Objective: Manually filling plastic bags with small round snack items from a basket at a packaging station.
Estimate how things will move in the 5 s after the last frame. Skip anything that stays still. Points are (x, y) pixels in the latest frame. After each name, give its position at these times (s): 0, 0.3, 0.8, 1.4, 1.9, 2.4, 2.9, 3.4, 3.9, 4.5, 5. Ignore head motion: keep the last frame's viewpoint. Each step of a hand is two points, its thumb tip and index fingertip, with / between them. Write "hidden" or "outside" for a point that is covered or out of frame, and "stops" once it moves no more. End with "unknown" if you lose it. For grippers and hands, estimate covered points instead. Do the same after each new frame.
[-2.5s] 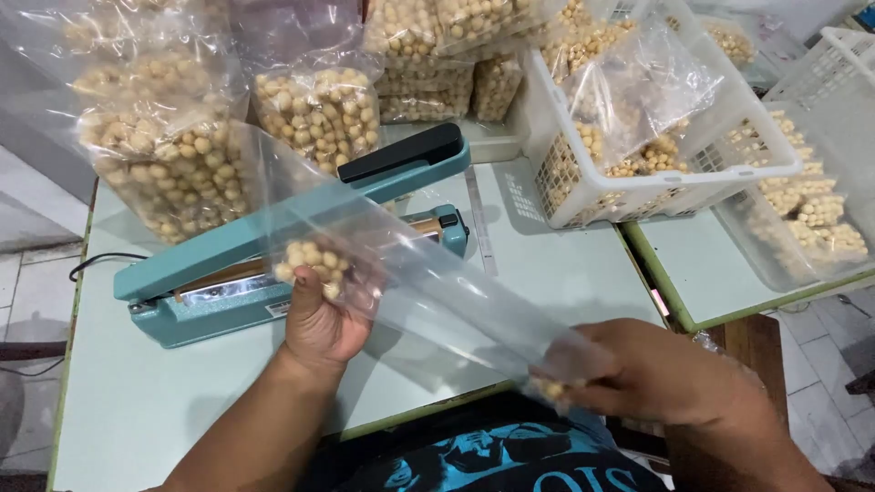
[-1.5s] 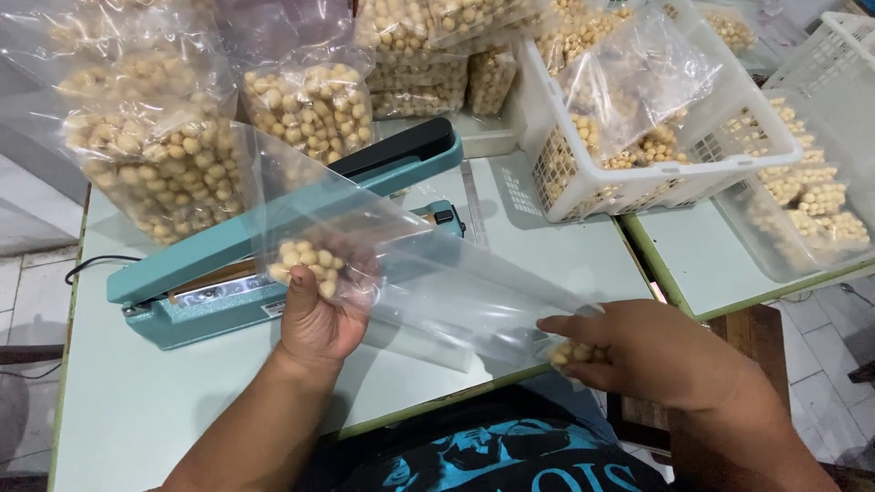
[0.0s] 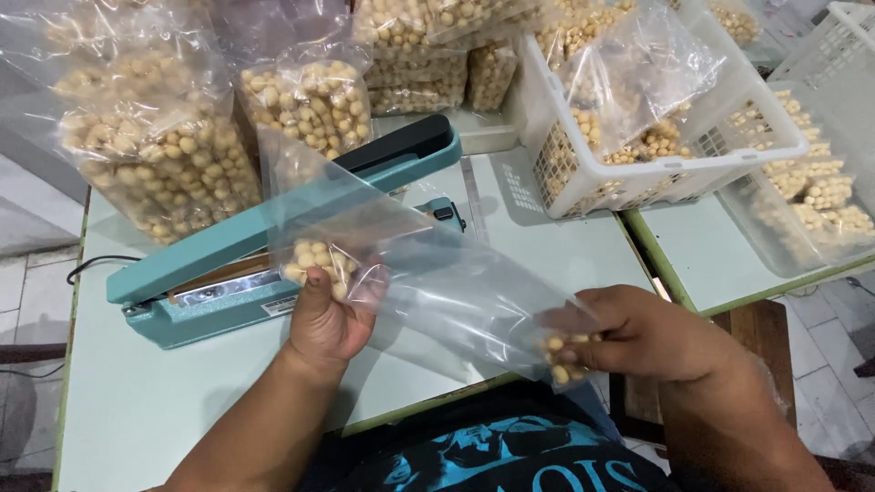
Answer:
long clear plastic bag: (410, 273) (415, 274) (416, 257) (458, 299) (460, 301) (448, 306) (481, 308) (502, 314) (510, 303) (518, 350) (517, 353)
small packet of snack balls: (569, 355) (571, 313) (550, 293) (461, 313) (420, 287) (398, 290) (414, 289) (432, 296) (437, 295) (429, 325) (415, 331)
left hand: (318, 271)/(341, 225) (325, 272)/(346, 224) (330, 265)/(346, 237) (388, 296)/(396, 261) (394, 307)/(412, 258) (396, 317)/(416, 259) (416, 304)/(439, 274) (441, 322)/(447, 284) (412, 330)/(443, 269) (437, 369)/(446, 318) (433, 371)/(437, 329)
right hand: (567, 359)/(536, 337) (579, 320)/(549, 289) (547, 299)/(556, 236) (480, 318)/(470, 276) (452, 286)/(443, 257) (427, 292)/(419, 269) (439, 327)/(429, 271) (461, 329)/(453, 281) (473, 310)/(459, 274) (461, 364)/(428, 322) (444, 375)/(409, 323)

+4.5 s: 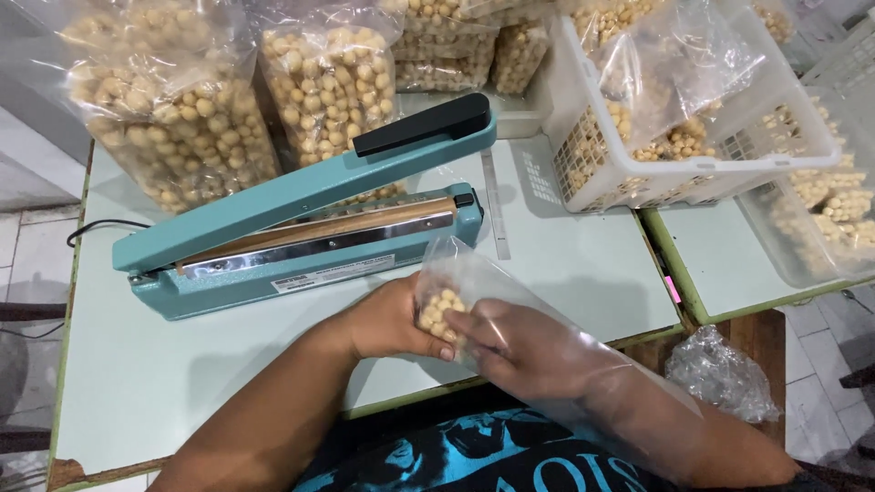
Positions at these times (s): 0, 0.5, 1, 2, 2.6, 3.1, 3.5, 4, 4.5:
long clear plastic bag: (533, 348) (534, 352) (541, 352) (533, 340) (519, 287) (519, 267) (502, 264) (498, 272) (493, 279)
small packet of snack balls: (443, 316) (430, 322) (432, 316) (442, 320) (411, 286) (397, 281) (397, 277) (398, 274) (401, 271)
small packet of snack balls: hidden hidden hidden hidden hidden hidden (678, 77) (532, 217) (513, 198)
left hand: (450, 361)/(460, 310) (445, 363)/(451, 321) (452, 351)/(468, 302) (451, 333)/(455, 311) (416, 293)/(415, 264) (386, 287)/(395, 252) (384, 281)/(393, 246) (388, 265)/(401, 228) (389, 268)/(405, 232)
right hand: (475, 358)/(442, 312) (460, 370)/(426, 314) (468, 370)/(430, 316) (490, 370)/(456, 331) (703, 262)/(672, 256) (618, 142)/(639, 158) (721, 63)/(703, 60) (561, 171)/(544, 178) (533, 189)/(502, 180)

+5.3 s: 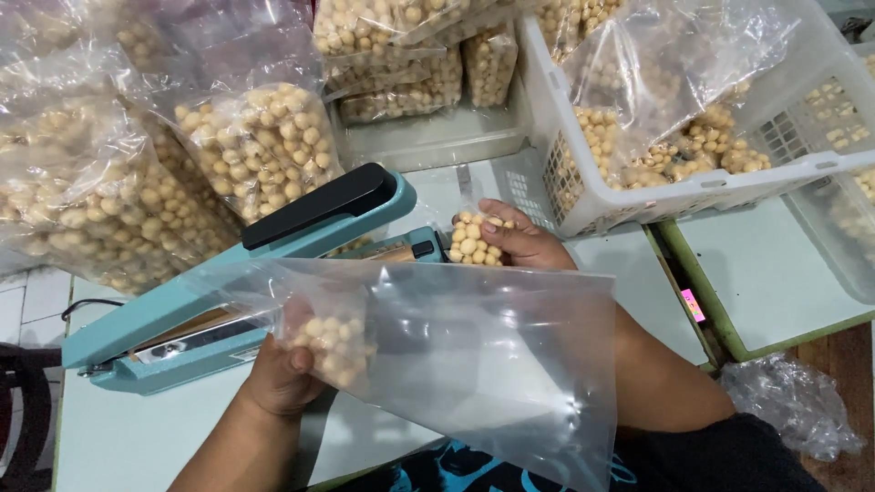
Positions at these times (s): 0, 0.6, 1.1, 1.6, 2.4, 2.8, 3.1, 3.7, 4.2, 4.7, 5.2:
long clear plastic bag: (437, 353) (443, 341) (443, 336) (444, 313) (486, 359) (494, 368) (491, 378) (477, 388) (481, 399) (466, 408) (459, 429)
small packet of snack balls: (332, 348) (335, 347) (337, 344) (336, 339) (375, 364) (381, 372) (375, 373) hidden hidden hidden hidden
small packet of snack balls: (476, 239) (472, 234) (483, 224) (605, 208) (492, 378) (429, 358) (427, 358) (374, 380) (371, 375) (368, 362) (346, 385)
left hand: (304, 354)/(330, 302) (315, 353)/(344, 286) (316, 351)/(338, 286) (317, 345)/(337, 299) (371, 373)/(384, 334) (385, 370)/(398, 323) (385, 370)/(399, 325) (390, 391)/(400, 328) (387, 422)/(400, 348) (369, 440)/(397, 365) (373, 448)/(400, 358)
right hand: (487, 230)/(481, 206) (513, 207)/(492, 230) (492, 223)/(479, 215) (586, 241)/(589, 217) (511, 408)/(470, 353) (438, 381)/(433, 341) (436, 384)/(434, 328) (394, 401)/(381, 345) (407, 419)/(387, 373) (397, 400)/(375, 375) (355, 444)/(308, 387)

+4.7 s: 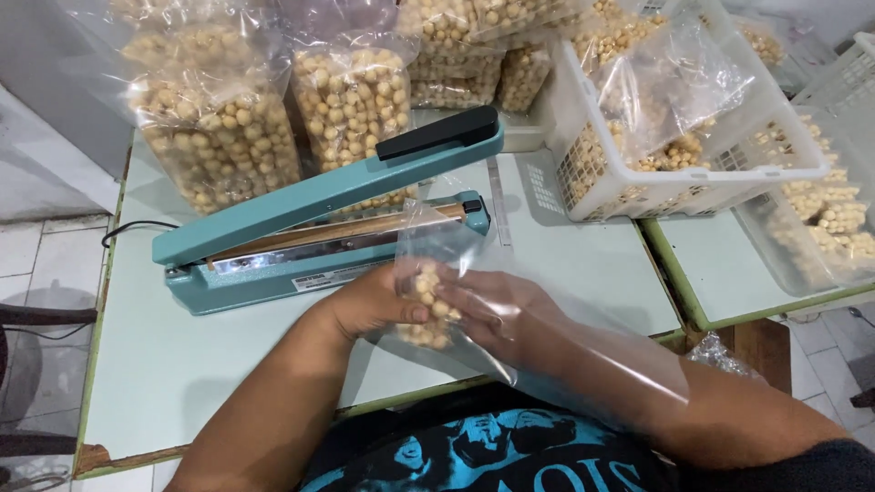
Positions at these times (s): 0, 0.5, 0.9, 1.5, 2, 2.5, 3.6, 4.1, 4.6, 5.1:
long clear plastic bag: (520, 325) (518, 336) (519, 338) (522, 341) (523, 343) (521, 346) (509, 291) (514, 287) (500, 284) (497, 284)
small packet of snack balls: (431, 291) (421, 300) (424, 303) (421, 299) (423, 295) (426, 292) (416, 273) (416, 271) (411, 261) (403, 260)
small packet of snack balls: hidden hidden hidden hidden hidden hidden hidden (663, 52) (518, 197) (512, 189)
left hand: (446, 340)/(460, 291) (443, 351)/(458, 289) (448, 351)/(460, 277) (458, 338)/(464, 281) (462, 332)/(462, 281) (449, 325)/(452, 284) (426, 289)/(422, 257) (421, 284)/(423, 250) (411, 274)/(411, 239) (402, 271)/(402, 241)
right hand: (453, 324)/(435, 303) (429, 346)/(394, 295) (466, 348)/(432, 315) (446, 339)/(422, 293) (446, 309)/(426, 278) (462, 369)/(441, 323) (612, 136)/(609, 113) (651, 69)/(675, 59) (526, 210)/(523, 182) (544, 173)/(521, 176)

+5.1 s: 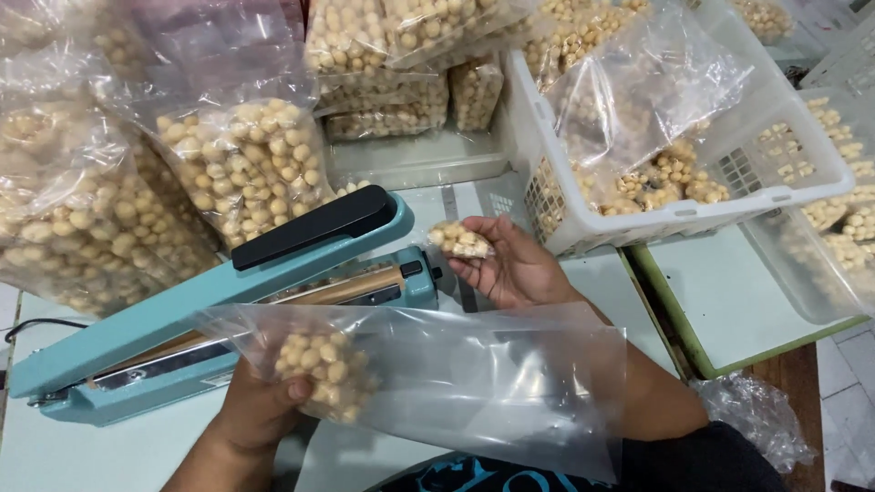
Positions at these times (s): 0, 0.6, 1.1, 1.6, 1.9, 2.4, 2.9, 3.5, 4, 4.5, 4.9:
long clear plastic bag: (437, 376) (436, 375) (429, 371) (424, 365) (420, 362) (415, 360) (424, 399) (443, 417) (467, 470) (457, 466) (452, 448)
small packet of snack balls: (317, 361) (315, 365) (315, 360) (313, 358) (310, 358) (305, 360) (317, 377) (340, 386) (345, 423) hidden hidden
small packet of snack balls: (459, 242) (468, 232) (474, 230) (468, 241) (519, 249) (652, 286) (628, 399) (509, 427) (414, 441) (374, 428) (371, 408)
left hand: (308, 385)/(322, 329) (305, 386)/(322, 330) (309, 388)/(327, 334) (307, 385)/(320, 328) (301, 382)/(314, 325) (297, 385)/(312, 327) (309, 408)/(312, 340) (343, 425)/(338, 360) (351, 486)/(368, 393) outside/(367, 383) (364, 475)/(369, 363)
right hand: (494, 223)/(470, 224) (483, 235)/(473, 207) (482, 228)/(467, 217) (470, 252)/(465, 230) (524, 258)/(522, 228) (642, 306)/(632, 276) (644, 418)/(632, 411) (529, 428)/(507, 429) (440, 466)/(407, 423) (381, 435)/(388, 436) (385, 409)/(404, 420)

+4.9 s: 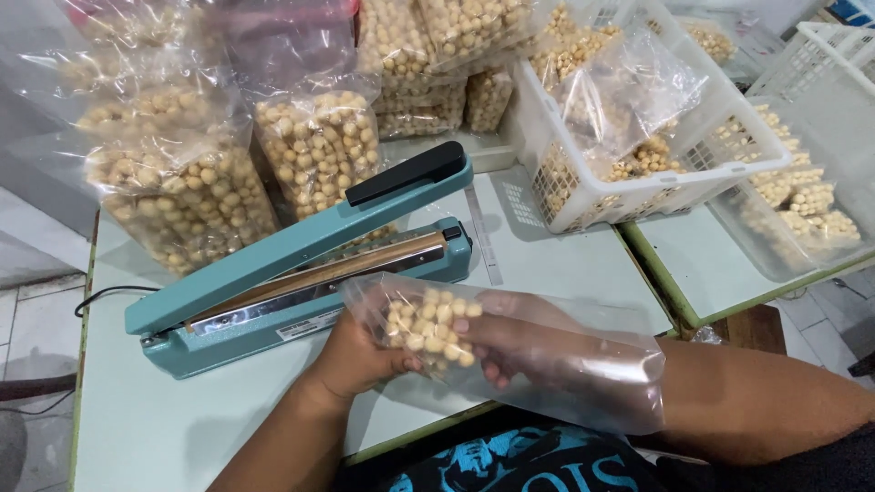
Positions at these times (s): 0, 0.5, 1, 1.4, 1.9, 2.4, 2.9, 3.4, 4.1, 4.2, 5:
long clear plastic bag: (506, 351) (508, 358) (499, 361) (499, 355) (497, 357) (498, 359) (502, 367) (509, 368) (515, 347) (515, 350) (510, 357)
small packet of snack balls: (437, 327) (434, 343) (429, 347) (427, 339) (425, 344) (425, 343) (420, 338) (426, 334) (444, 322) (440, 327) (430, 333)
left hand: (439, 373)/(430, 296) (430, 414)/(435, 293) (424, 403)/(428, 320) (433, 377)/(426, 312) (429, 381)/(429, 315) (429, 375)/(428, 313) (418, 357)/(427, 311) (420, 352)/(441, 308) (438, 387)/(452, 304) (442, 378)/(449, 305) (450, 374)/(447, 315)
right hand: (452, 322)/(462, 339) (440, 340)/(457, 349) (427, 343)/(444, 351) (442, 327)/(425, 314) (449, 325)/(431, 314) (457, 326)/(446, 327) (463, 382)/(437, 333) (460, 382)/(442, 346) (449, 367)/(425, 305) (451, 359)/(424, 303) (464, 378)/(440, 333)

